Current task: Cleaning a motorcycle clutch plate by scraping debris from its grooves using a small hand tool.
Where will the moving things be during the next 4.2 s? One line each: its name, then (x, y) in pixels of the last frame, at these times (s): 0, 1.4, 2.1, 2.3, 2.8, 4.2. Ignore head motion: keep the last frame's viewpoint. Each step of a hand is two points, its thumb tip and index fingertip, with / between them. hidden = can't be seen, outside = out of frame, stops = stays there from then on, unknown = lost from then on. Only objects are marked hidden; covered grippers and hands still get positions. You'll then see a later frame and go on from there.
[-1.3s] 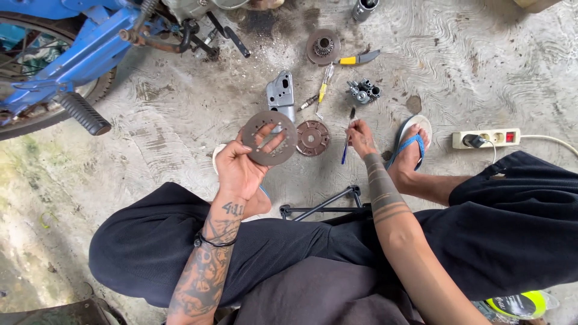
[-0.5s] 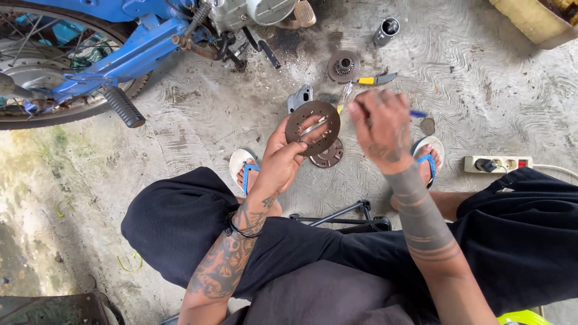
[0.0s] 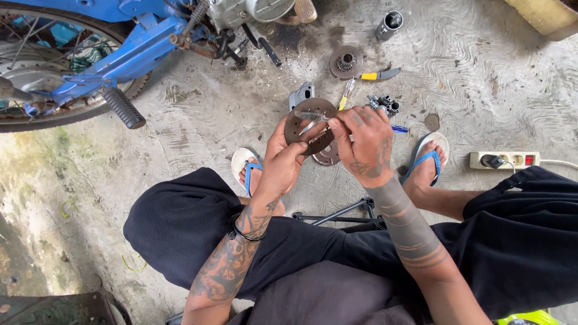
small blue-handled wire brush: (354, 122) (354, 126) (346, 133) (347, 135) (351, 135) (358, 127)
right hand: (328, 118)/(335, 121) (327, 121)/(333, 128) (320, 131)/(329, 135) (318, 133)/(329, 139) (324, 132)/(335, 137) (335, 121)/(343, 129)

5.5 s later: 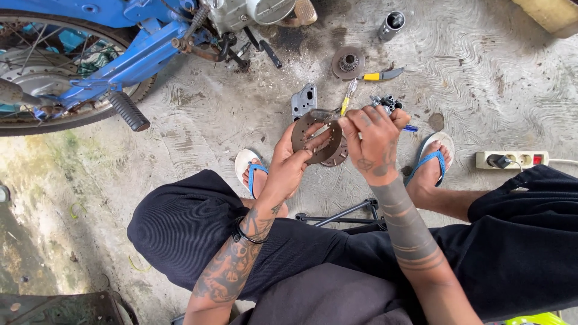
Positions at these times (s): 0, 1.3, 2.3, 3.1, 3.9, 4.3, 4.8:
small blue-handled wire brush: (363, 121) (353, 127) (342, 133) (341, 134) (342, 135) (351, 129) (350, 129)
left hand: (312, 154)/(312, 116) (303, 138)/(300, 111) (298, 141)/(288, 117) (301, 143)/(294, 111) (307, 149)/(293, 114) (312, 149)/(305, 126) (315, 149)/(300, 110)
right hand: (336, 116)/(345, 120) (324, 121)/(333, 124) (313, 129)/(324, 135) (313, 133)/(320, 134) (312, 134)/(320, 135) (321, 126)/(330, 132) (321, 127)/(329, 131)

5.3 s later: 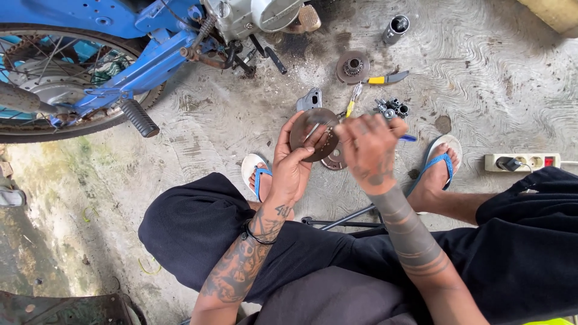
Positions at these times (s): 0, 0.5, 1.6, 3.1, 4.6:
ring-shaped metal clutch plate: (314, 135) (311, 133) (312, 136) (315, 137) (296, 129)
small blue-handled wire brush: (361, 127) (356, 131) (352, 133) (349, 139) (394, 116)
left hand: (314, 149)/(300, 112) (311, 148)/(297, 111) (310, 150)/(298, 114) (313, 144)/(303, 123) (293, 140)/(275, 118)
right hand: (334, 122)/(340, 123) (326, 125)/(334, 130) (325, 132)/(331, 132) (321, 136)/(328, 141) (373, 108)/(376, 116)

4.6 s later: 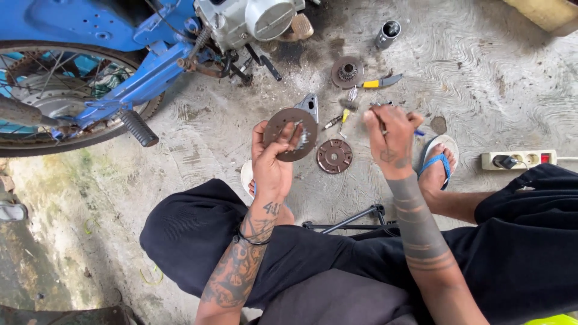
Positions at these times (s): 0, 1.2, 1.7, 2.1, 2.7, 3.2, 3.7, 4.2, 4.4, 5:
ring-shaped metal clutch plate: (290, 135) (275, 128) (276, 132) (282, 133) (301, 131) (302, 132) (300, 132) (294, 127) stops
small blue-handled wire brush: (385, 118) (363, 125) (345, 144) (327, 150) (360, 127) (358, 138) (368, 134) (352, 143) (354, 144) (342, 148)
left hand: (287, 145)/(269, 124) (272, 141)/(251, 122) (270, 142)/(252, 124) (273, 142)/(257, 126) (282, 136)/(282, 118) (282, 137)/(283, 119) (282, 136)/(283, 119) (274, 132)/(275, 115) stops
right hand: (364, 111)/(368, 119) (336, 121)/(345, 126) (323, 139)/(327, 146) (318, 152)/(312, 145) (346, 136)/(351, 129) (328, 140)/(350, 149) (335, 131)/(356, 150) (318, 144)/(340, 156) (317, 149)/(340, 156) (307, 150)/(323, 157)

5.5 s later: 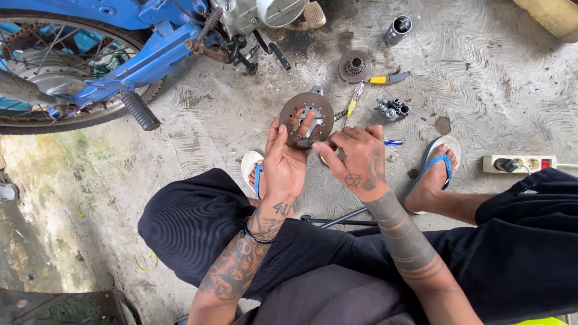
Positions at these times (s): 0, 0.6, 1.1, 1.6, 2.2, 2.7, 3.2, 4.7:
ring-shaped metal clutch plate: (307, 120) (320, 128) (327, 132) (330, 134) (323, 130) (312, 125) (312, 124) (327, 137)
small blue-handled wire brush: (350, 143) (359, 135) (370, 126) (371, 126) (376, 129) (378, 130) (362, 138) (367, 130)
left hand: (281, 127)/(285, 111) (279, 131)/(304, 112) (292, 137)/(315, 115) (322, 145)/(319, 118) (309, 138)/(308, 116) (297, 132)/(296, 112) (289, 129)/(294, 111) (300, 139)/(314, 120)
right hand: (312, 144)/(332, 153) (321, 133)/(343, 133) (336, 118)/(356, 122) (341, 117)/(358, 122) (343, 129)/(365, 130) (344, 128)/(362, 131) (323, 144)/(344, 142) (331, 120)/(348, 125)

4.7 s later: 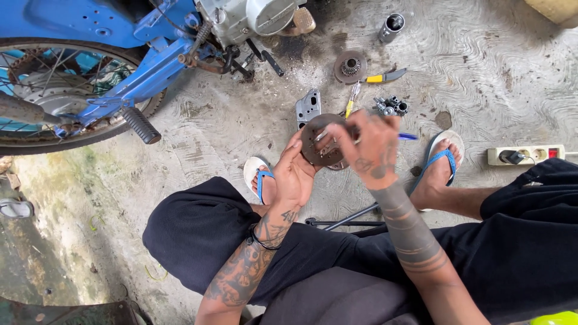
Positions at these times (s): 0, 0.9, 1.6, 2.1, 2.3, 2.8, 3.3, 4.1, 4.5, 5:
ring-shaped metal clutch plate: (324, 140) (307, 139) (280, 143) (280, 143) (281, 143) (284, 145) (299, 149) (307, 152) (299, 148) (296, 144)
small blue-handled wire brush: (363, 132) (345, 154) (340, 152) (343, 150) (345, 150) (350, 148) (344, 146) (333, 159) (331, 161) (345, 152)
left hand: (297, 143)/(310, 124) (284, 129)/(292, 114) (242, 133)/(275, 102) (243, 133)/(277, 105) (244, 132)/(277, 105) (247, 133)/(280, 107) (265, 136)/(299, 111) (279, 135)/(310, 114) (266, 133)/(298, 110) (265, 134)/(296, 107)
right hand: (327, 123)/(344, 128) (316, 150)/(324, 151) (327, 143)/(330, 145) (323, 142)/(332, 155) (323, 142)/(334, 155) (331, 135)/(344, 158) (328, 130)/(335, 155) (310, 151)/(322, 166) (304, 153)/(324, 169) (320, 138)/(334, 154)

